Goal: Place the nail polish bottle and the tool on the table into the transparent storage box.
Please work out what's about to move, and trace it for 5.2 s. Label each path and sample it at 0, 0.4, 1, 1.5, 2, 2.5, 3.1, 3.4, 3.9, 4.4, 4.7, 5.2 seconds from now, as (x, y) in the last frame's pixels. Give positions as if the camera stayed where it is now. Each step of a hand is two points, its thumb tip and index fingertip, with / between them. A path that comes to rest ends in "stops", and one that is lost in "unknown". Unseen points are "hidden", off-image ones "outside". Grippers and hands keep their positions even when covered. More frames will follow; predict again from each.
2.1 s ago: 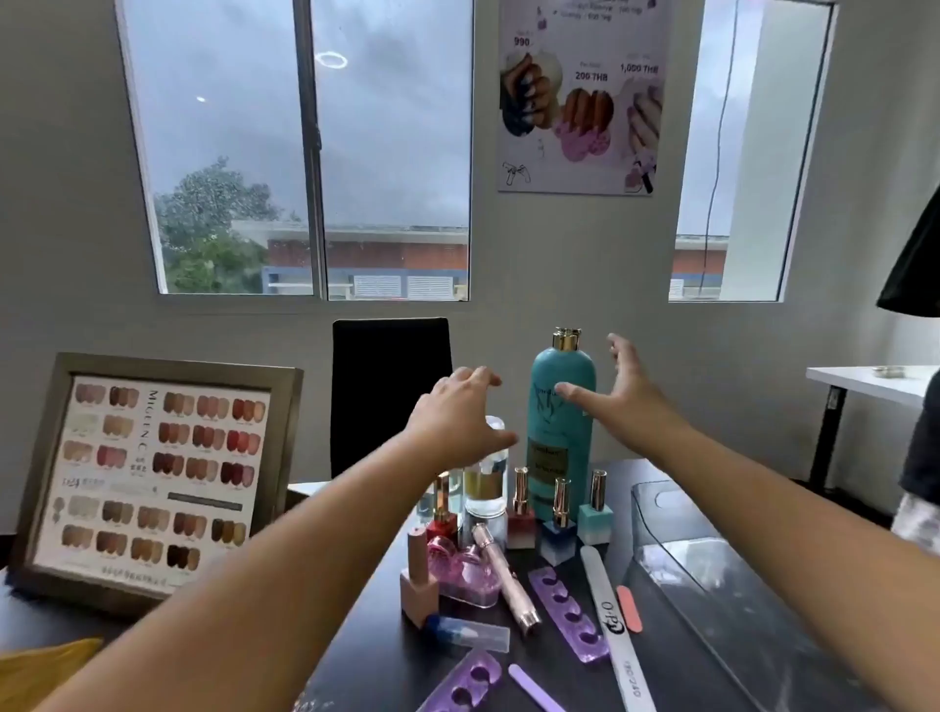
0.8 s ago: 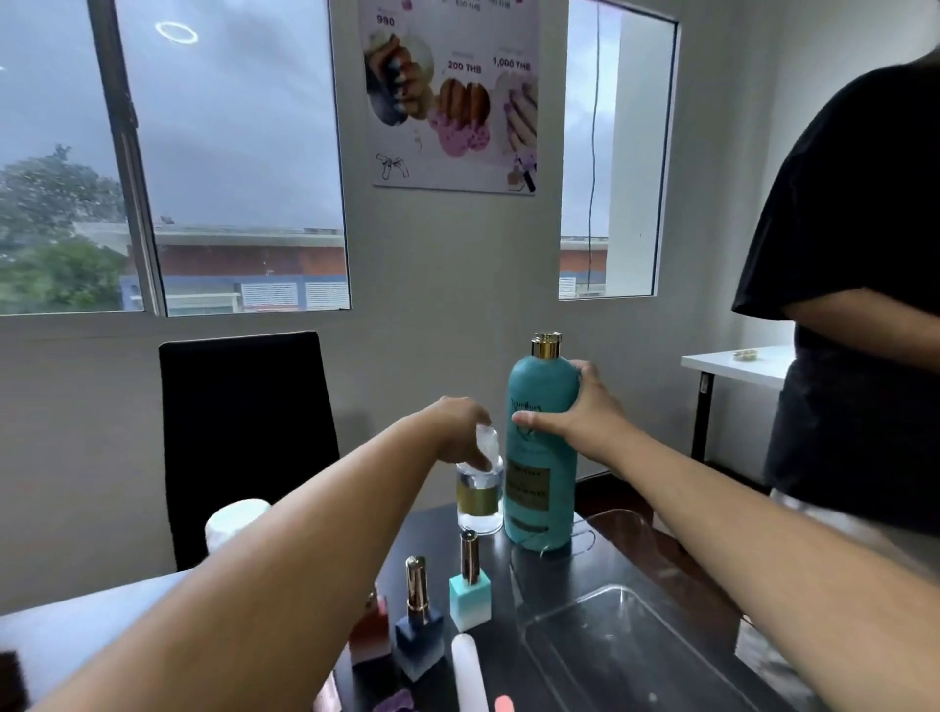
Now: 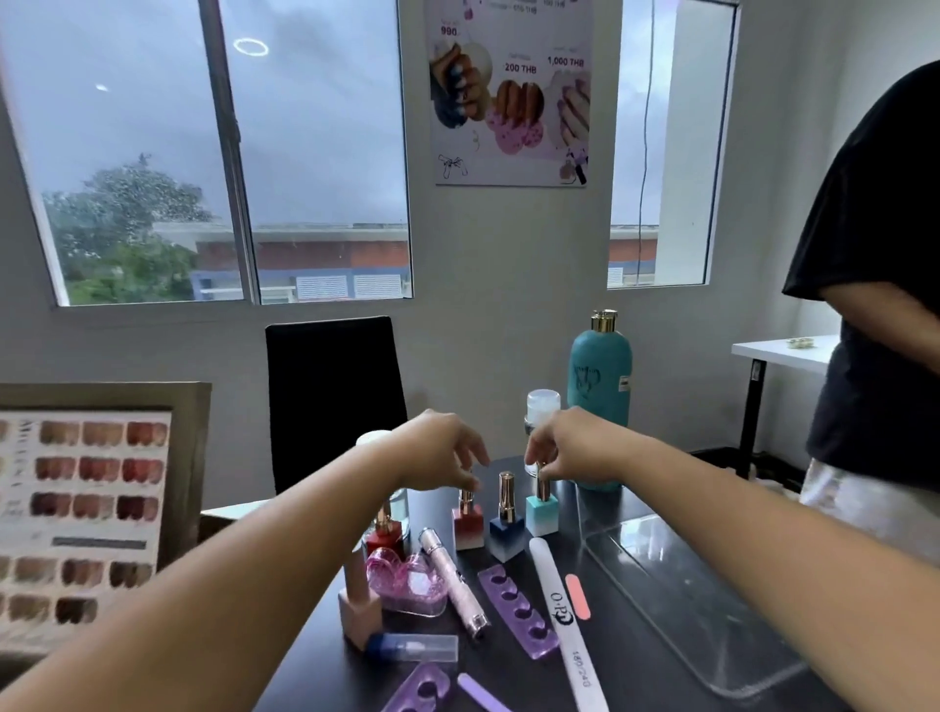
clear pump bottle of pale blue liquid: (385, 484) (385, 484) (385, 484) (385, 484) (401, 482) (494, 462) stops
mint nail polish bottle: (542, 509) (558, 484) (602, 489) stops
rose gradient nail polish bottle: (467, 523) (493, 493) (562, 485) stops
navy nail polish bottle: (507, 531) (507, 531) (507, 531) (507, 531) (513, 514) (531, 475) stops
red nail polish bottle: (383, 534) (383, 534) (383, 534) (383, 534) (383, 534) (383, 534) (383, 534) (383, 534) (354, 527) (366, 515) (451, 483) (512, 505)
nude pink nail polish bottle: (360, 609) (360, 609) (360, 609) (360, 609) (360, 609) (360, 609) (360, 609) (360, 609) (358, 609) (396, 545) (507, 467) (540, 496)
left hand: (482, 486)/(487, 463) (502, 455)/(500, 451) (571, 449)/(566, 434) (433, 430)/(428, 396) (418, 448)/(425, 420) (508, 434)/(513, 408) (475, 420)/(469, 385) (416, 469)/(416, 436) (353, 493)/(354, 488) (367, 461)/(371, 454) (451, 432)/(450, 423) (518, 457)/(510, 446)
right hand: (537, 472)/(526, 463) (561, 446)/(553, 445) (601, 448)/(592, 448) (506, 472)/(494, 452) (511, 474)/(506, 467) (531, 437)/(524, 438) (517, 430)/(511, 420) (457, 500)/(452, 485) (351, 565)/(362, 542) (405, 487)/(410, 479) (501, 430)/(504, 424) (538, 459)/(534, 454)

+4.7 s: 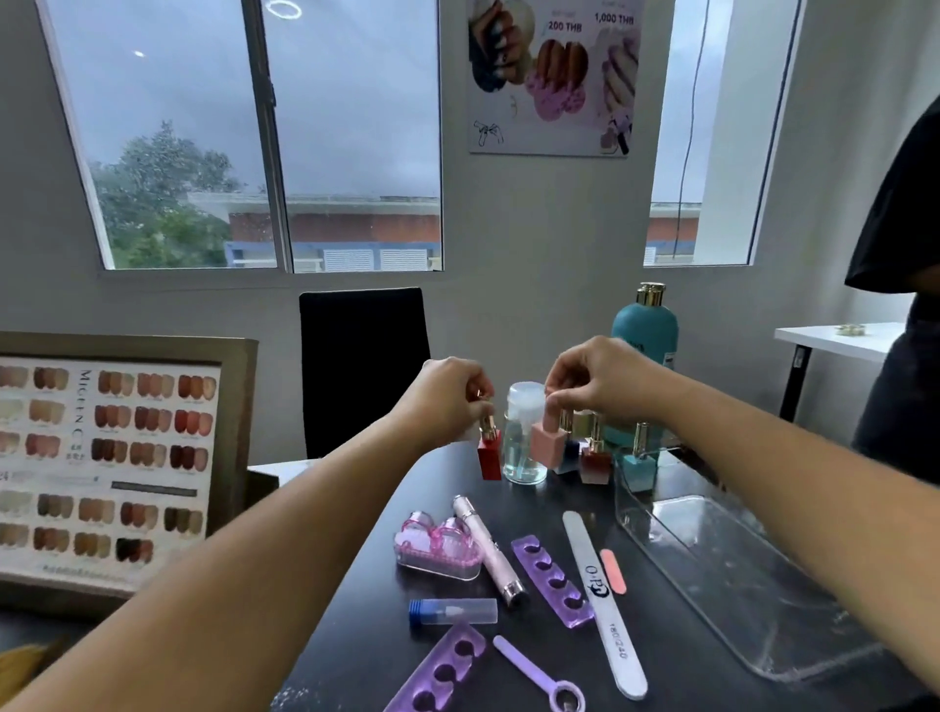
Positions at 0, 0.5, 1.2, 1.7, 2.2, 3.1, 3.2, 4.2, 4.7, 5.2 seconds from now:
red nail polish bottle: (489, 452) (549, 478) (558, 477) stops
nude pink nail polish bottle: (548, 439) (575, 472) stops
pink nail brush: (438, 546) (438, 546) (438, 546) (430, 548) (537, 455) (712, 546) stops
pink nail drill pen: (489, 549) (489, 549) (489, 549) (485, 543) (652, 457) (787, 577) stops
purple toe separator: (552, 580) (552, 580) (552, 580) (552, 580) (552, 580) (552, 580) (552, 580) (544, 587) (691, 470) (715, 518)
long white nail file: (604, 602) (604, 602) (604, 602) (604, 602) (604, 602) (604, 602) (604, 602) (608, 571) (744, 448) (746, 499)
left hand: (489, 402)/(488, 393) (556, 431)/(547, 420) (444, 524)/(448, 495) (419, 529)/(425, 517) (523, 445)/(525, 429) (668, 497)/(680, 473) (642, 485)/(654, 467) (515, 584)/(522, 566) (640, 464)/(644, 447) (676, 494)/(684, 474)
right hand: (542, 402)/(545, 396) (575, 434)/(571, 429) (491, 562)/(509, 546) (498, 574)/(530, 567) (670, 492)/(691, 504) (760, 532)/(782, 532) (737, 503)/(755, 507) (629, 595)/(653, 597) (772, 481)/(785, 488) (781, 527)/(794, 524)

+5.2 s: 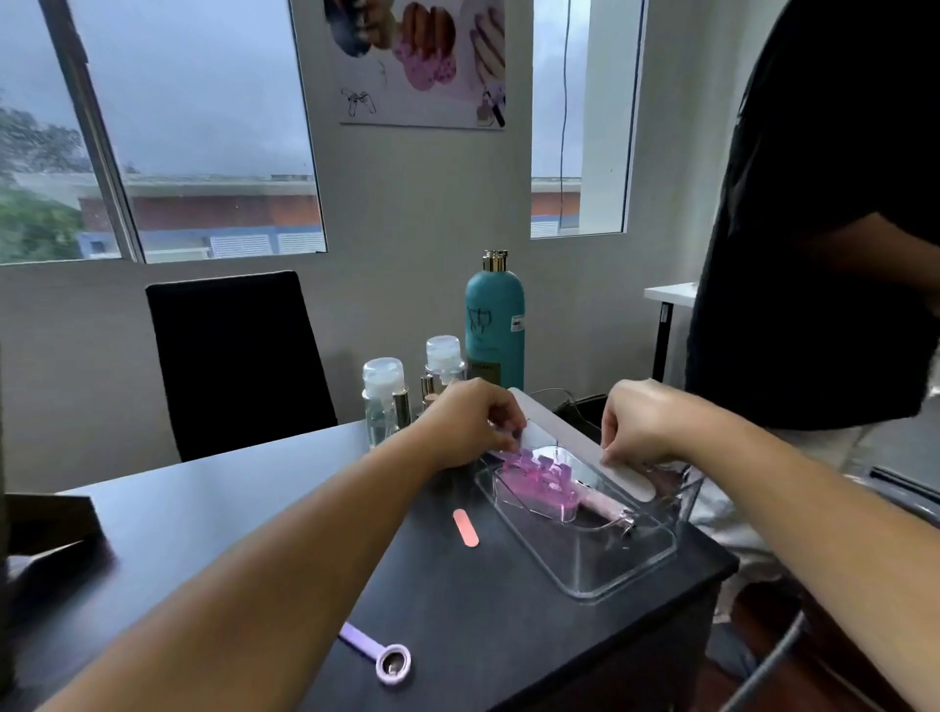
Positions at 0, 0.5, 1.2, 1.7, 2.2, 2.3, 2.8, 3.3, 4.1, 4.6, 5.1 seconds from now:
purple toe separator: (536, 465) (510, 501) (510, 501) hidden hidden hidden hidden hidden hidden hidden hidden
long white nail file: (580, 443) hidden hidden hidden hidden hidden (644, 519) stops
small coral nail file: (466, 527) (466, 527) (428, 531) (424, 486) (562, 437) (559, 446) hidden hidden hidden hidden hidden
clear tube with blue cap: (311, 591) (311, 591) (309, 589) (352, 499) (506, 431) (508, 437) (490, 466) hidden hidden hidden hidden
purple toe separator: (263, 680) (263, 680) (263, 680) (263, 680) (263, 680) (263, 680) (263, 680) (259, 678) (428, 416) (554, 437) (549, 470)
lilac ring-headed nail tool: (374, 652) (374, 652) (374, 652) (374, 652) (374, 652) (374, 652) (374, 652) (357, 644) (543, 435) (589, 538) (587, 551)
left hand: (516, 448)/(522, 429) (389, 470)/(395, 452) (287, 605)/(297, 588) (333, 515)/(328, 511) (507, 427)/(510, 421) (510, 433)/(510, 427) (429, 437)/(436, 426) (273, 698)/(240, 673) (419, 433)/(412, 434) (547, 442)/(540, 434) (493, 427)/(491, 408)
right hand: (601, 463)/(612, 459) (467, 483)/(471, 488) (421, 546)/(447, 532) (435, 503)/(437, 500) (566, 440)/(570, 440) (558, 448)/(567, 447) (506, 427)/(502, 425) (352, 676)/(383, 640) (557, 445)/(556, 446) (590, 516)/(580, 512) (533, 432)/(527, 427)

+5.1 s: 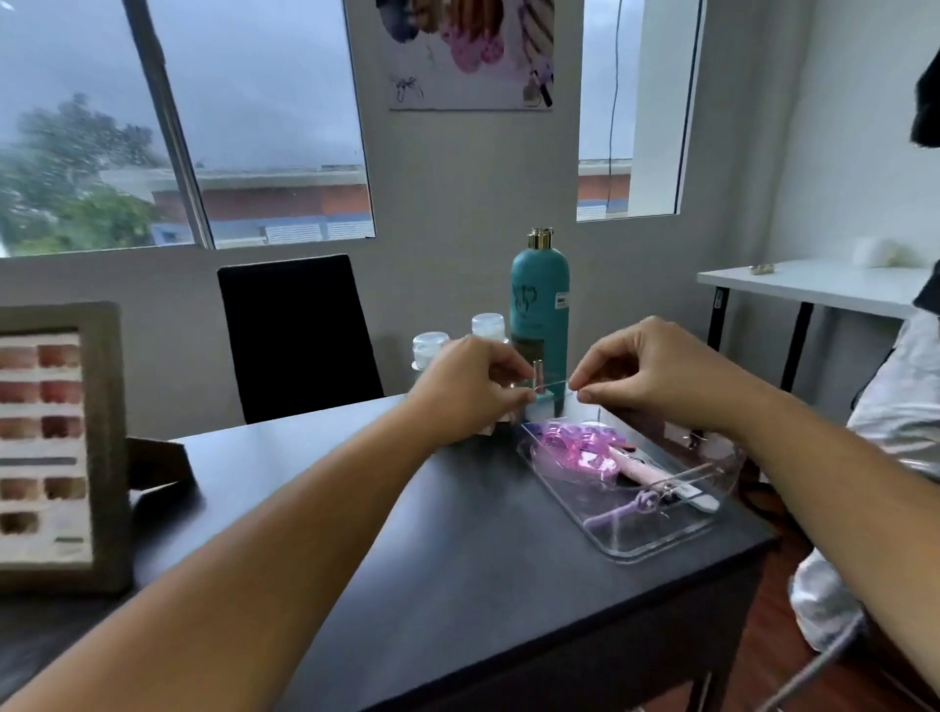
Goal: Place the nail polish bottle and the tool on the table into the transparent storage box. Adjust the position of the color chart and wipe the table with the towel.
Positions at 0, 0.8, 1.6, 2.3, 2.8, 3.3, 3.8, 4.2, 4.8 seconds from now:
framed nail color chart: (51, 448) (51, 448) (19, 453) (1, 444) outside outside outside outside outside
left hand: (534, 394)/(532, 377) outside outside outside outside outside outside outside outside
right hand: (572, 398)/(567, 393) (199, 462)/(195, 461) (184, 453)/(177, 452) (177, 432)/(167, 435) (163, 486)/(170, 480) (145, 486)/(159, 478) (144, 494)/(157, 486) (140, 502)/(154, 495) (58, 488)/(84, 483)

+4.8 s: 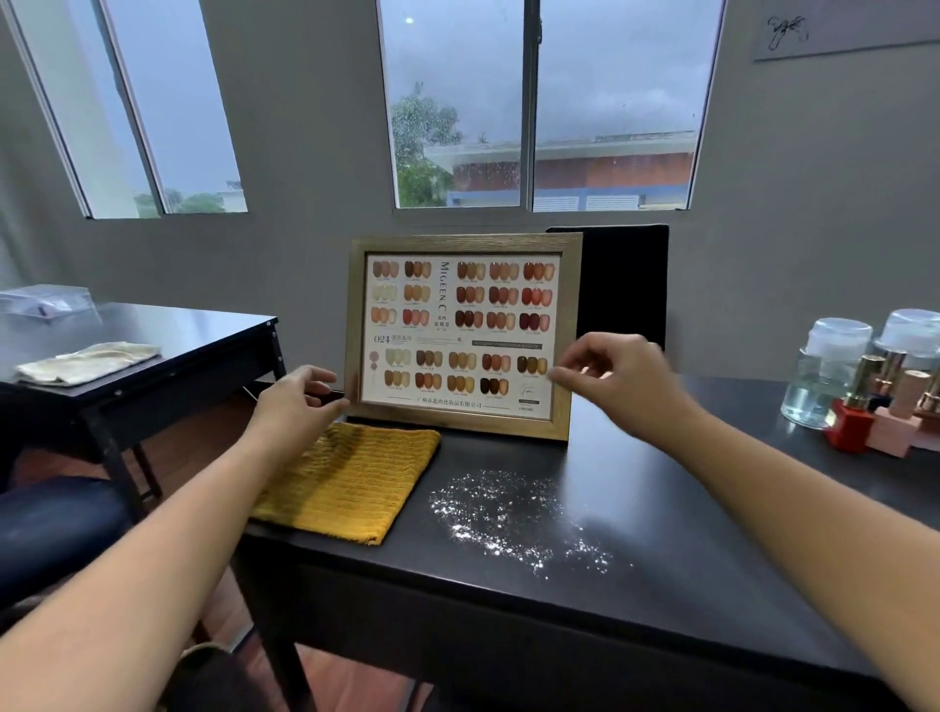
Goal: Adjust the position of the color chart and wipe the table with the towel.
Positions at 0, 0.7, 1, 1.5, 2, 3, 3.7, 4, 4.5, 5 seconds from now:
yellow towel: (350, 477) (344, 465) (452, 409) (663, 516) (662, 496) (508, 493) (563, 529) (539, 494) (498, 534) (575, 509)
left hand: (348, 398)/(337, 378) (348, 415)/(341, 422) (433, 355)/(432, 361) (565, 432)/(547, 428) (422, 446)/(422, 450) (391, 430)/(406, 436) stops
right hand: (546, 374)/(559, 375) (403, 438)/(414, 442) (513, 352)/(500, 361) (679, 448)/(701, 412) (588, 481)/(595, 447) (464, 463)/(456, 461) (575, 521)/(533, 540) (514, 492)/(482, 468) (511, 543)/(462, 567) (558, 507)/(514, 488)

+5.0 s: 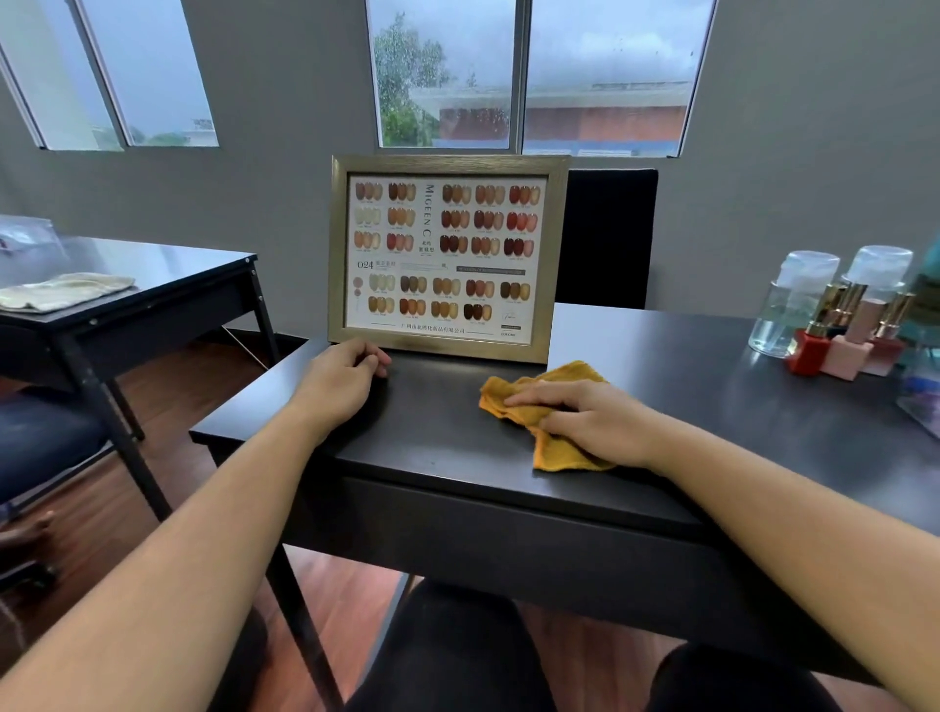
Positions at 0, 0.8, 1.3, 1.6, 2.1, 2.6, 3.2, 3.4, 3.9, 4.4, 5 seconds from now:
yellow towel: (551, 415) (650, 410) (629, 408) (662, 444) (612, 436) (729, 401) (744, 421) (687, 375) (787, 440) (574, 454) (638, 395)
left hand: (368, 352)/(389, 361) (385, 351)/(408, 359) (482, 372)/(489, 374) (475, 369)/(485, 373) (468, 364)/(482, 372) (484, 383)/(487, 373) (475, 378)/(486, 375) (475, 377)/(486, 374) (475, 376)/(486, 373) (467, 376)/(483, 376) (468, 374)/(483, 373)
right hand: (534, 418)/(494, 401) (644, 411)/(610, 409) (576, 407)/(567, 373) (632, 450)/(598, 412) (560, 431)/(540, 399) (682, 393)/(673, 366) (706, 413)/(682, 378) (649, 369)/(646, 345) (740, 427)/(722, 392) (560, 465)/(510, 438) (604, 388)/(592, 363)

